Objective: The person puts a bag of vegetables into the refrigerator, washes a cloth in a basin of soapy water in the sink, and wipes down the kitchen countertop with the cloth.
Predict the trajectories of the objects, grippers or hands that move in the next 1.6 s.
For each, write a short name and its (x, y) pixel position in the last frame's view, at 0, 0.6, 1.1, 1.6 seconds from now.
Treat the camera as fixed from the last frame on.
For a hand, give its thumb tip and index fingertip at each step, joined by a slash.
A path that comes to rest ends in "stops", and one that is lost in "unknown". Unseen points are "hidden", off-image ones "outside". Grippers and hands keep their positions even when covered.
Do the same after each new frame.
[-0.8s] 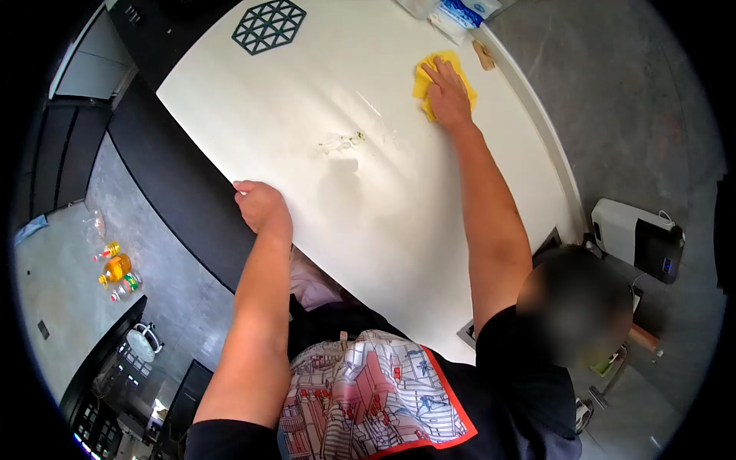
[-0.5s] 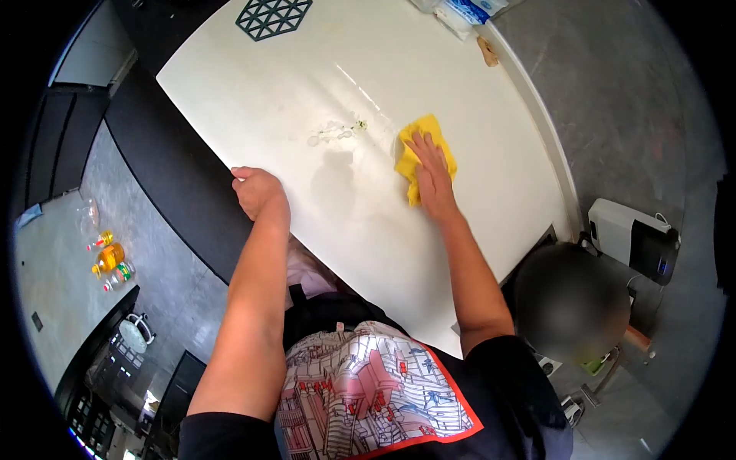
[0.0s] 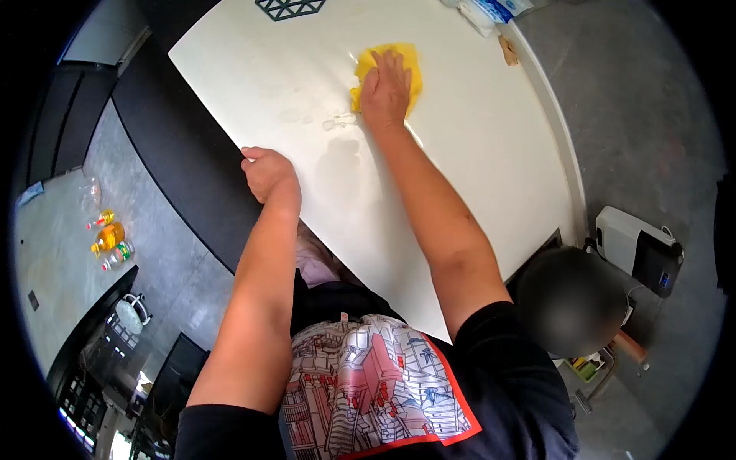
yellow cloth: (386, 79) (352, 112) (324, 125) (400, 100)
right hand: (374, 72)/(375, 52) (360, 113)/(354, 95) (319, 142)/(322, 118) (408, 94)/(417, 83)

